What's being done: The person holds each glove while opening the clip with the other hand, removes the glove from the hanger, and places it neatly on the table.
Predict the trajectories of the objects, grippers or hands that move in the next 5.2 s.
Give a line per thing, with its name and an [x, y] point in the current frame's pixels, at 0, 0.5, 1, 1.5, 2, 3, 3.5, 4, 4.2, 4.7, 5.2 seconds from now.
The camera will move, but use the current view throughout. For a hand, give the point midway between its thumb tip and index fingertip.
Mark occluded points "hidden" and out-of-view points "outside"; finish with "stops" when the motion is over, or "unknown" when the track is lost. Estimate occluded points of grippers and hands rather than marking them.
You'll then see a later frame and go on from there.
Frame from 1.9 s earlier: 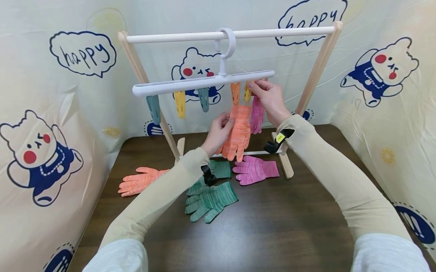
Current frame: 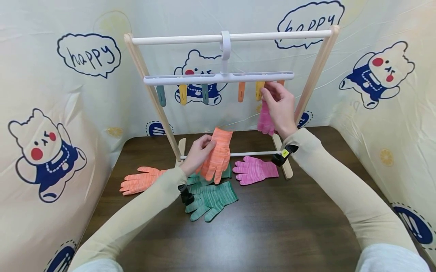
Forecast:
orange knit glove: [217, 155] [212, 157] [205, 164] [193, 171] [178, 185] [158, 206] [154, 203] [134, 203] stops
left hand: [210, 140] [205, 144] [200, 153] [188, 160] [177, 175] [161, 199] [154, 196] [154, 191] [158, 189] [177, 179] [202, 165]
right hand: [256, 84] [262, 89] [264, 107] [263, 124] [261, 129] [259, 134] [257, 136] [258, 137] [257, 137] [258, 134] [260, 127]

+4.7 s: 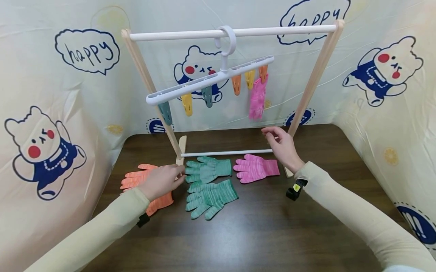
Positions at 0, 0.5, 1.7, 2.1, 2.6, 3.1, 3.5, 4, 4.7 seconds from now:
pink knit glove: [258, 98] [258, 98] [258, 98] [258, 98] [258, 98] [258, 98] [256, 104] [259, 107] [263, 113]
left hand: [177, 178] [202, 164] [228, 129] [234, 122] [239, 111] [243, 106] [247, 102] [252, 102] [255, 106]
right hand: [259, 132] [261, 125] [264, 97] [264, 87] [261, 72] [256, 72] [259, 76] [262, 75] [265, 78]

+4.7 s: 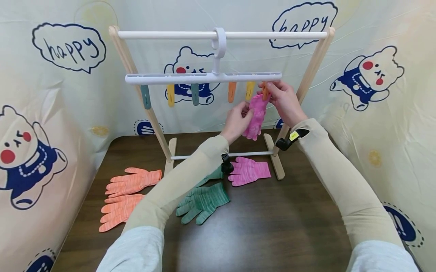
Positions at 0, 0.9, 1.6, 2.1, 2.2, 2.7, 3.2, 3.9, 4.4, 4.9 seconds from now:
pink knit glove: [256, 116] [255, 120] [250, 126] [245, 129] [244, 129] [238, 136] [234, 142] [236, 152] [240, 162] [250, 176]
left hand: [248, 109] [247, 114] [243, 120] [239, 124] [238, 124] [232, 130] [228, 137] [229, 146] [234, 155] [244, 168]
right hand: [258, 81] [257, 81] [258, 81] [258, 83] [257, 85] [259, 100] [259, 115] [262, 134] [267, 145] [270, 153]

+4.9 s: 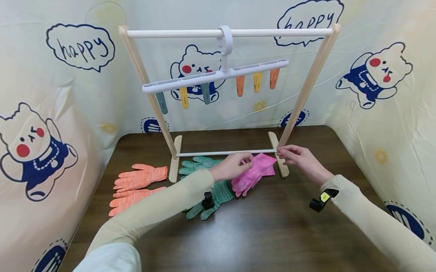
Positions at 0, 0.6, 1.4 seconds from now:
pink knit glove: [253, 173] [260, 191] [261, 194]
left hand: [248, 165] [257, 181] [260, 180]
right hand: [274, 150] [276, 156] [277, 160]

